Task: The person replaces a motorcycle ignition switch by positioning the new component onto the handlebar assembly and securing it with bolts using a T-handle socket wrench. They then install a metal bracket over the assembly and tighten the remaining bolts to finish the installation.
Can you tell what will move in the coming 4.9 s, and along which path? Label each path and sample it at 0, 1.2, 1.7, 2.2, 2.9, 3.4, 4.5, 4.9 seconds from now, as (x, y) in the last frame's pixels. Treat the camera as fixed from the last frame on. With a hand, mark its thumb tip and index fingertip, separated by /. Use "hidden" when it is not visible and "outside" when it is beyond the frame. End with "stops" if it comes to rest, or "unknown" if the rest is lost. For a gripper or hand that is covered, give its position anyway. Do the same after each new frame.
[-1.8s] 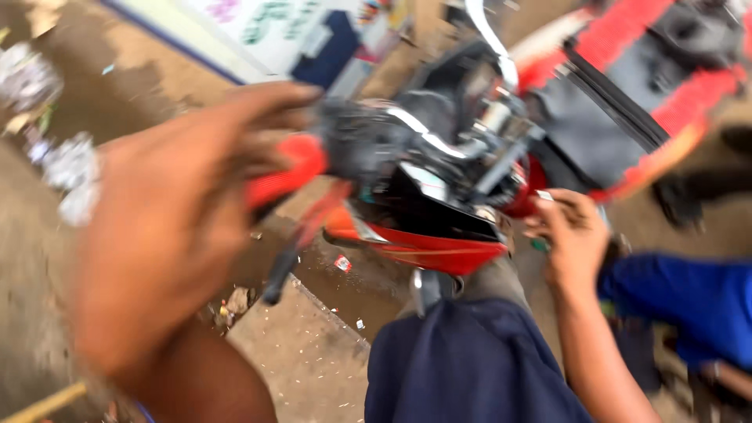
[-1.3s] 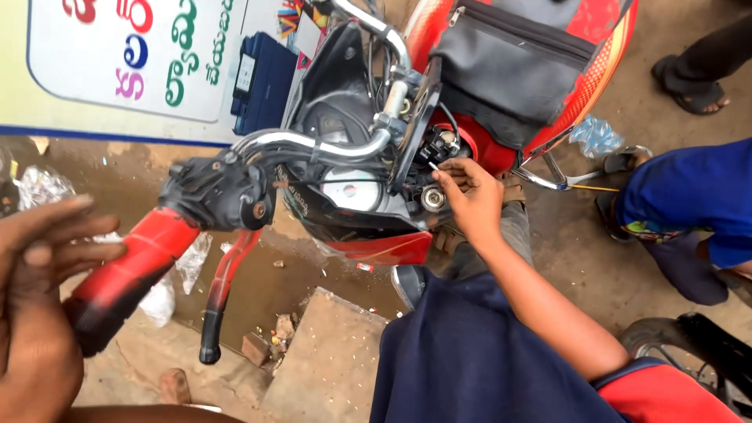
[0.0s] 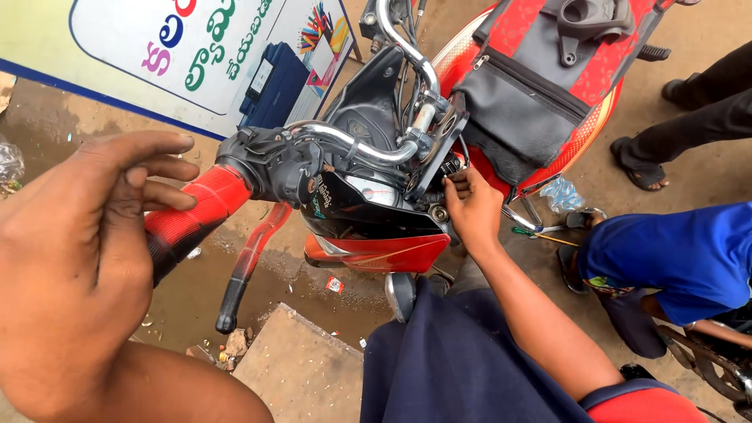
chrome handlebar with red grips and black top clamp: (422, 121) (421, 117) (434, 113) (446, 105) (428, 123) stops
black ignition switch: (452, 167) (463, 170) (464, 160) (461, 154) (460, 182) (461, 181) (461, 171) (464, 163)
left hand: (125, 173)/(167, 137) (147, 167)/(186, 138) (100, 168)/(137, 140) (120, 206)/(120, 206) (469, 183)/(451, 181) (446, 181)/(447, 181) (446, 168)/(443, 172) (449, 170)/(447, 173)
right hand: (446, 181)/(452, 180) (454, 180)/(463, 156) (459, 170)/(457, 149) (462, 163)/(456, 148) (461, 173)/(453, 161) (461, 174)/(451, 161) (465, 191)/(455, 147) (463, 178)/(455, 148)

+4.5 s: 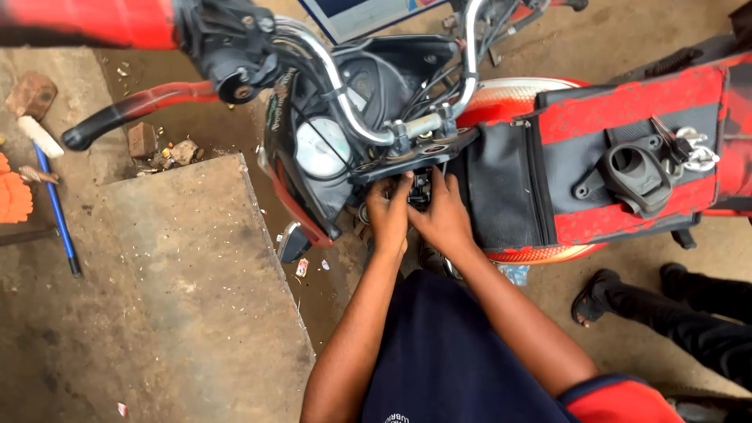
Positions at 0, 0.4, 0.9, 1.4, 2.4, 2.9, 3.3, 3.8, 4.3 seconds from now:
chrome handlebar with red grips and black top clamp: (423, 125) (423, 125) (423, 125) (423, 125) (420, 141) (427, 133) stops
right hand: (406, 207)/(436, 166) (411, 195)/(433, 167) (413, 186)/(450, 159) (437, 179)/(456, 156) (394, 166)/(413, 141) (397, 153)/(417, 138) (397, 151)/(419, 137) stops

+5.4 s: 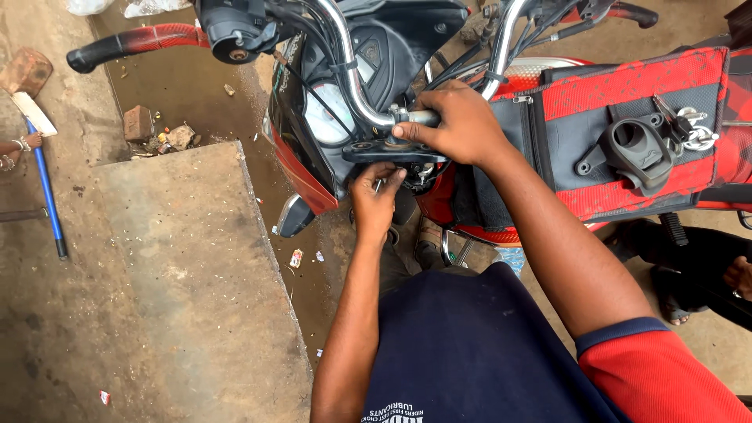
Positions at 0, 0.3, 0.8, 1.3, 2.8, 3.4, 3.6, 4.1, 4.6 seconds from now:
chrome handlebar with red grips and black top clamp: (423, 118) (421, 117) (423, 117) (424, 116) (438, 105) stops
black ignition switch: (417, 176) (416, 174) (420, 173) (420, 173) (437, 168) stops
small silver bolt: (377, 186) (377, 184) (378, 183) hidden (390, 181) stops
left hand: (402, 170)/(396, 167) (402, 169)/(397, 165) (405, 169)/(398, 166) (405, 170)/(401, 165) (412, 168)/(410, 165) (415, 164)/(410, 159) stops
right hand: (394, 137)/(420, 110) (395, 136)/(421, 106) (397, 132)/(421, 101) (402, 128)/(423, 102) (421, 180)/(449, 156) stops

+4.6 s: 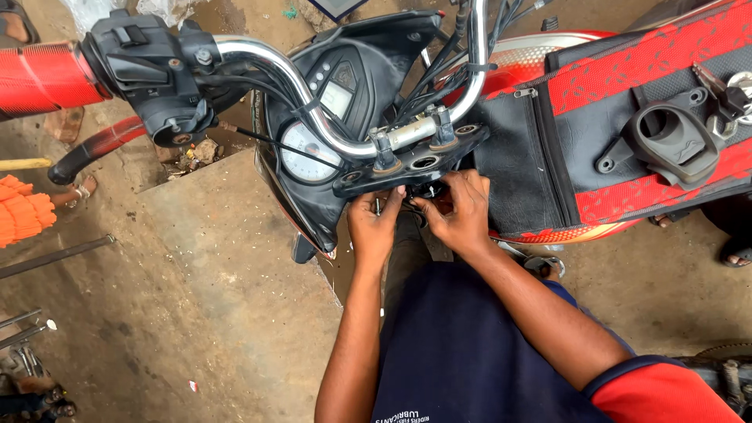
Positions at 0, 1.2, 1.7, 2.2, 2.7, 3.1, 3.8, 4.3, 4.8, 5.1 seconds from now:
small silver bolt: (377, 206) (378, 210) (440, 236) (456, 190) (448, 199) (450, 198) (430, 179) (429, 180) (429, 177) (432, 174)
left hand: (401, 187)/(397, 180) (398, 196)/(395, 194) (440, 232)/(443, 224) (415, 210)/(400, 191) (422, 191)/(385, 174) (428, 189)/(392, 173) (420, 182)/(376, 164) stops
right hand: (415, 202)/(435, 179) (420, 202)/(436, 175) (444, 247)/(438, 232) (464, 204)/(462, 184) (465, 211)/(459, 194) (458, 205)/(455, 191) (432, 177)/(438, 169) (431, 176)/(435, 160) (430, 176)/(434, 167) (432, 176)/(436, 170)

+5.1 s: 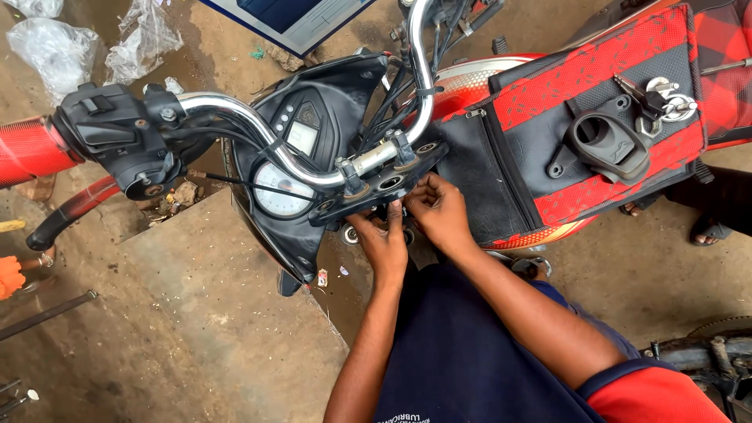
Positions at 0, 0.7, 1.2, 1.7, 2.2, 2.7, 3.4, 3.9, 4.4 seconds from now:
chrome handlebar with red grips and black top clamp: (375, 157) (375, 157) (399, 145) (407, 151) (410, 145) (409, 144) (407, 145) (408, 145) (413, 143)
black ignition switch: (394, 209) (399, 193) (397, 184) (413, 204) (409, 202) stops
left hand: (396, 201)/(354, 192) (407, 213)/(367, 195) (425, 199)/(405, 122) (414, 192)/(399, 144) (417, 194)/(406, 140) (417, 191)/(405, 138) (415, 191)/(404, 137) (415, 193)/(404, 138) (419, 202)/(417, 127)

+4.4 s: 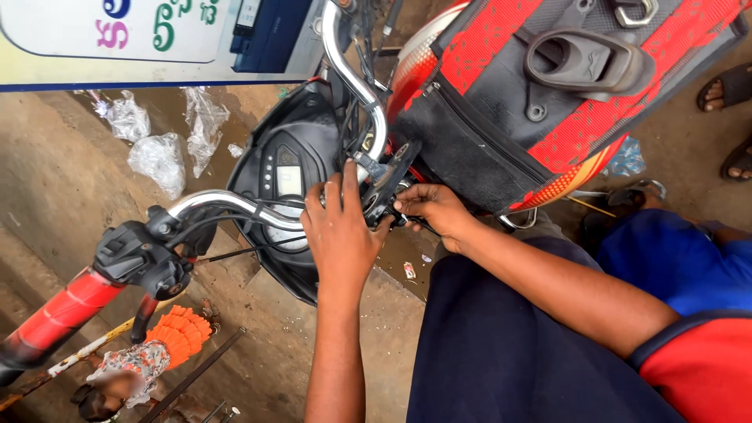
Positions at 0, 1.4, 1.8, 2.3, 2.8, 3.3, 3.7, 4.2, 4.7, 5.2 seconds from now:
chrome handlebar with red grips and black top clamp: (358, 174) (347, 185) (345, 185) (350, 186) (359, 183) (360, 190) (357, 198) (352, 195) (338, 192) (337, 189)
black ignition switch: (392, 211) (384, 215) (384, 214) (397, 214) hidden hidden hidden hidden (414, 211) (403, 214)
left hand: (388, 223)/(348, 164) (383, 220)/(358, 196) (381, 220)/(357, 198) (381, 227)/(359, 200) (370, 219)/(359, 213) (404, 242)/(356, 220) (406, 259)/(353, 236) (394, 255)/(348, 232) (368, 242)/(341, 214) (363, 238)/(337, 210)
right hand: (397, 205)/(394, 204) (392, 204)/(393, 207) (393, 207)/(393, 205) (398, 206)/(397, 209) (428, 197)/(425, 194) (434, 185)/(431, 184) (447, 186)/(439, 186) (425, 195)/(419, 192) (405, 193)/(406, 196) (393, 198)/(396, 201)

